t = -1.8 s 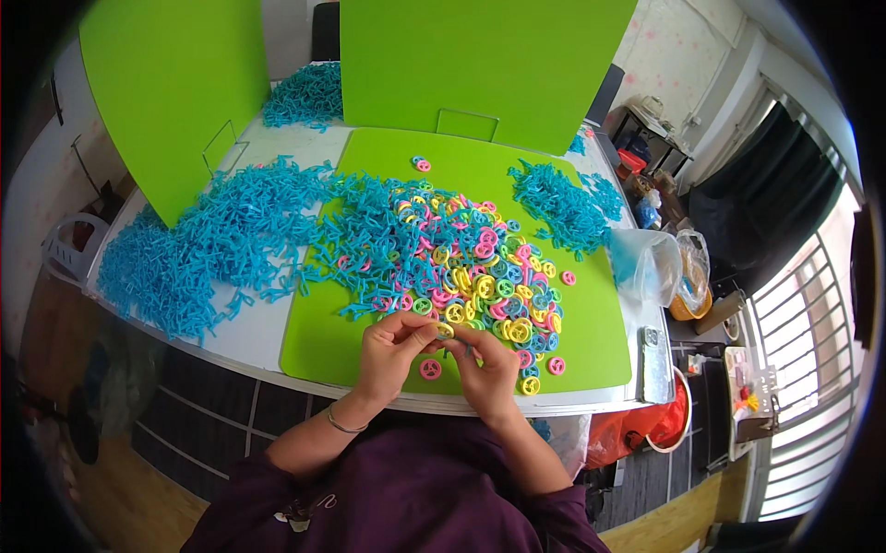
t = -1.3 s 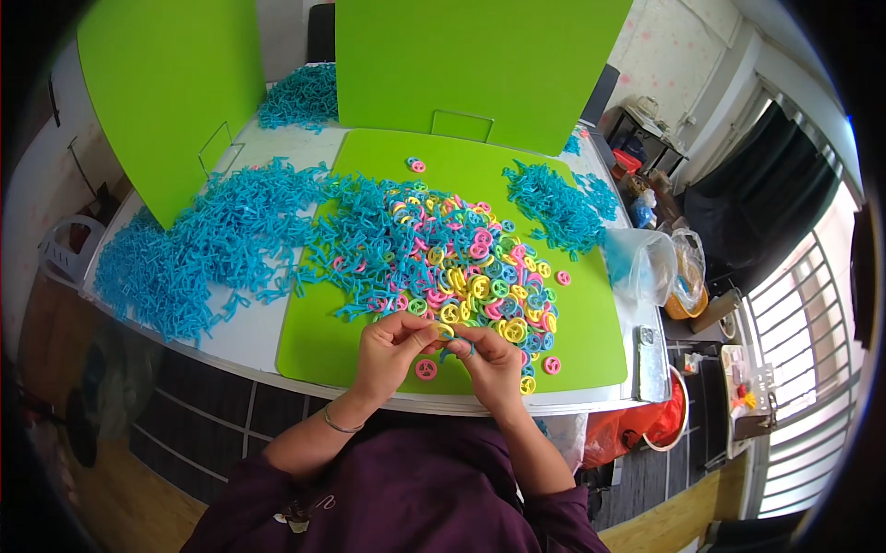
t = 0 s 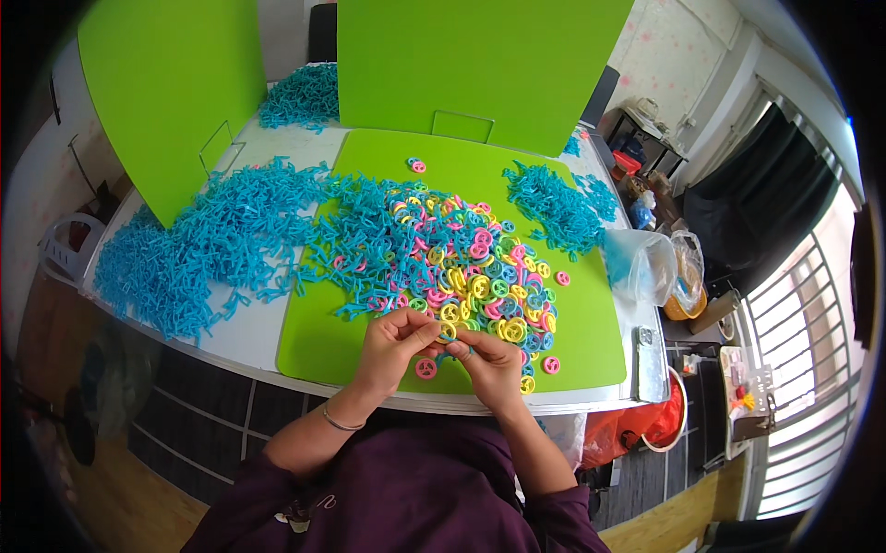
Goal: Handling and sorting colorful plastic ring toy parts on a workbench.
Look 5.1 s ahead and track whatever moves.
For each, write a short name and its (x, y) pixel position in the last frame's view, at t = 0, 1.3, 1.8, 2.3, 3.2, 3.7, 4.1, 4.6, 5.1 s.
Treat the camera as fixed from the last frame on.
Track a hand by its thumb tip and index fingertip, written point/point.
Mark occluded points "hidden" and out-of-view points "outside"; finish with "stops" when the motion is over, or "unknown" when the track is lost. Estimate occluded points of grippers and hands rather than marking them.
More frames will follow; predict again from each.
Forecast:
teal plastic connector: (454, 348) (465, 341) (457, 343) (495, 328) (469, 330) (472, 326) (474, 323) (472, 323) (484, 333)
left hand: (432, 324)/(434, 324) (446, 353)/(445, 331) (437, 342)/(431, 345) (448, 311)/(450, 296) (453, 314)/(456, 309) (451, 311)/(457, 306) (452, 306)/(459, 302) (448, 309)/(456, 303) (450, 302)/(462, 297)
right hand: (452, 346)/(449, 331) (479, 324)/(477, 313) (467, 347)/(469, 326) (486, 337)/(491, 332) (474, 331)/(474, 334) (473, 333)/(478, 318) (468, 332)/(472, 324) (470, 328)/(475, 314) (476, 344)/(480, 323)

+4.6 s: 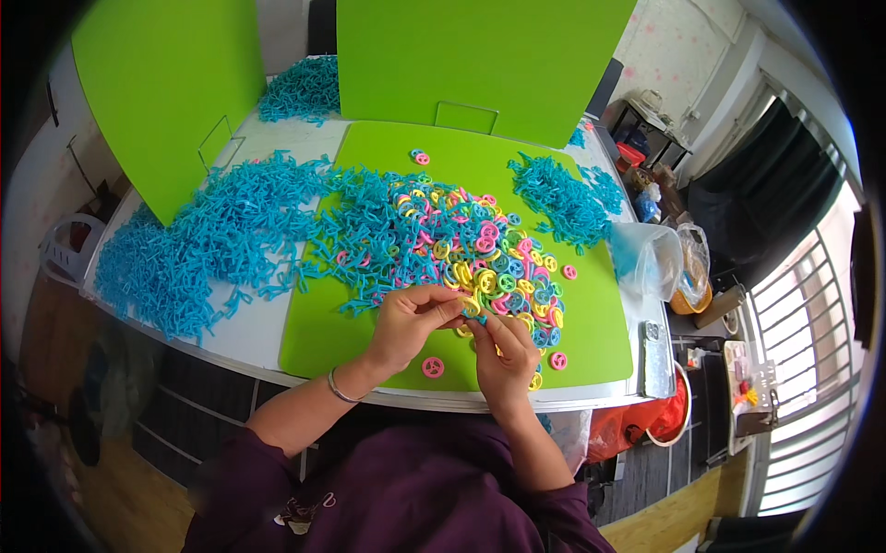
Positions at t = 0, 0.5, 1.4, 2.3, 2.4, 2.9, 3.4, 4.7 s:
blue plastic wheel: hidden hidden hidden (436, 316) (443, 318) (444, 326) (440, 325) (484, 350)
teal plastic connector: hidden hidden hidden (457, 325) (460, 324) (455, 333) (448, 335) (482, 338)
left hand: (455, 304)/(463, 298) (457, 297)/(469, 292) (409, 322)/(402, 309) (426, 320)/(429, 313) (429, 321)/(434, 314) (431, 324)/(436, 314) (427, 317)/(431, 309) (450, 323)/(459, 318)
right hand: (477, 323)/(483, 309) (484, 340)/(487, 319) (516, 390)/(518, 364) (454, 336)/(457, 321) (455, 332)/(458, 318) (450, 337)/(454, 321) (448, 346)/(452, 325) (482, 309)/(476, 312)

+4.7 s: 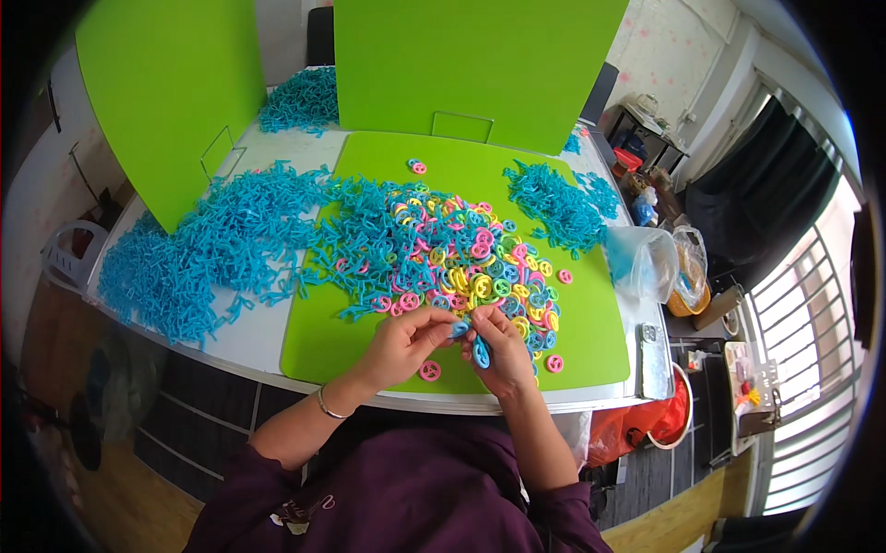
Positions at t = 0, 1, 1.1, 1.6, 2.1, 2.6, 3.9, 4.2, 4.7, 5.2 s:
blue plastic wheel: (480, 354) (455, 369) (452, 368) (446, 364) (447, 370) (450, 358) (445, 372) (446, 369) (452, 359) (566, 449)
teal plastic connector: (478, 341) (458, 351) (457, 350) (452, 349) (454, 355) (452, 343) (453, 355) (454, 353) (475, 346) (562, 429)
left hand: (446, 327)/(455, 322) (437, 332)/(450, 319) (437, 329)/(449, 317) (434, 324)/(446, 316) (433, 324)/(443, 314) (433, 317)/(443, 309) (437, 327)/(444, 329) (434, 328)/(440, 326) (443, 329)/(449, 304) (420, 341)/(415, 321)
right hand: (478, 313)/(472, 317) (465, 331)/(460, 325) (461, 332)/(458, 322) (450, 339)/(451, 324) (450, 333)/(457, 304) (457, 325)/(449, 313) (457, 336)/(456, 321) (456, 337)/(454, 323) (475, 353)/(477, 332) (568, 442)/(569, 421)

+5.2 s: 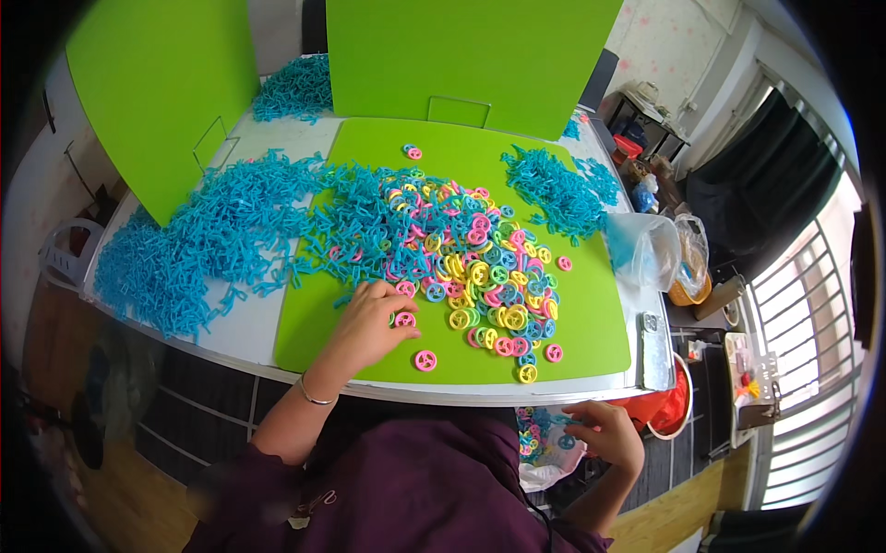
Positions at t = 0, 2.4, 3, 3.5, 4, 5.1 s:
pink plastic wheel: (404, 321) (431, 314) (429, 301) (418, 283) (419, 288) (472, 300)
teal plastic connector: hidden (427, 285) (440, 269) (429, 280) (431, 288) (431, 295)
left hand: (416, 329)/(411, 309) (428, 305)/(431, 284) (423, 298)/(431, 280) (405, 281)/(409, 273) (408, 288)/(410, 282) (408, 279)/(417, 274)
right hand: (568, 433)/(569, 412) (432, 291)/(428, 272) (446, 272)/(441, 262) (429, 287)/(426, 276) (422, 298)/(421, 281) (439, 313)/(422, 297)

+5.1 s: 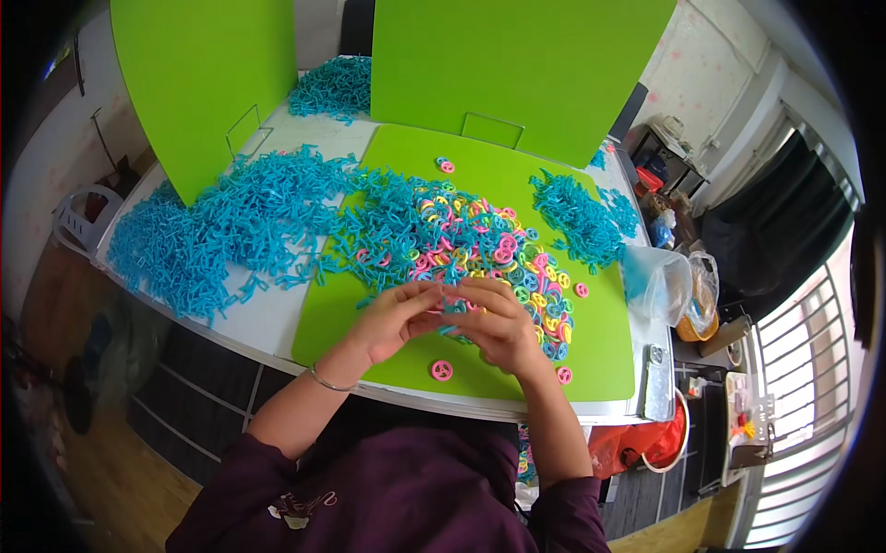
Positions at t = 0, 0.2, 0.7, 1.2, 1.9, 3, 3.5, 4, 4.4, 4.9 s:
pink plastic wheel: (493, 316) (503, 319) (481, 331) (466, 343) (440, 348) (466, 355) hidden hidden hidden hidden
teal plastic connector: (454, 307) (513, 293) (487, 312) (462, 321) (447, 332) (475, 339) hidden hidden hidden hidden
pink plastic wheel: hidden (428, 308) (433, 288) (449, 301) (444, 306) (471, 315) hidden hidden hidden hidden
green plastic wheel: hidden hidden hidden hidden hidden hidden hidden (404, 317) (454, 269) (462, 280)
teal plastic connector: hidden hidden hidden hidden hidden (452, 330) (452, 330) (467, 303) (480, 280) (477, 285)
left hand: (431, 290)/(440, 285) (438, 309)/(436, 293) (429, 298)/(422, 282) (438, 307)/(444, 298) (433, 301)/(437, 300) (437, 295)/(442, 293) (430, 308)/(424, 299) (409, 319)/(407, 303) (446, 270)/(449, 264) (452, 276)/(456, 268)
right hand: (460, 325)/(447, 308) (519, 284)/(506, 277) (492, 289)/(488, 289) (468, 300)/(462, 302) (448, 316)/(454, 312) (474, 329)/(475, 319) (554, 416)/(554, 391) (453, 323)/(445, 305) (489, 283)/(477, 281) (480, 290)/(473, 286)

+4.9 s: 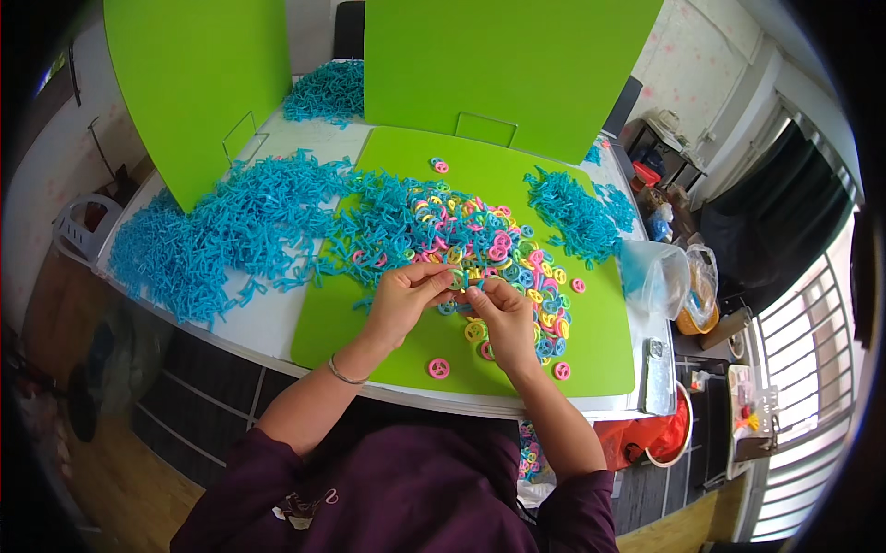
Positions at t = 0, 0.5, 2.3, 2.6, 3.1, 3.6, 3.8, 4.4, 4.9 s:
green plastic wheel: (458, 279) (456, 289) (493, 318) (496, 315) (500, 317) (479, 324) stops
teal plastic connector: (472, 283) (465, 294) (497, 299) (501, 296) (505, 298) (482, 308) (480, 307) (488, 303) (467, 306)
green plastic wheel: hidden hidden hidden hidden hidden (463, 290) (466, 297) (444, 280) (453, 288)
left hand: (448, 275)/(452, 267) (444, 283)/(453, 278) (399, 289)/(399, 279) (465, 326)/(466, 314) (468, 313)/(468, 294) (448, 284)/(459, 276) (459, 299)/(468, 295) (443, 278)/(456, 272) (445, 281)/(453, 284)
right hand: (476, 289)/(469, 285) (464, 302)/(467, 282) (505, 281)/(493, 285) (510, 279)/(500, 279) (513, 280)/(505, 282) (478, 301)/(476, 298) (480, 299)/(480, 293) (494, 283)/(492, 281) (470, 304)/(470, 299)

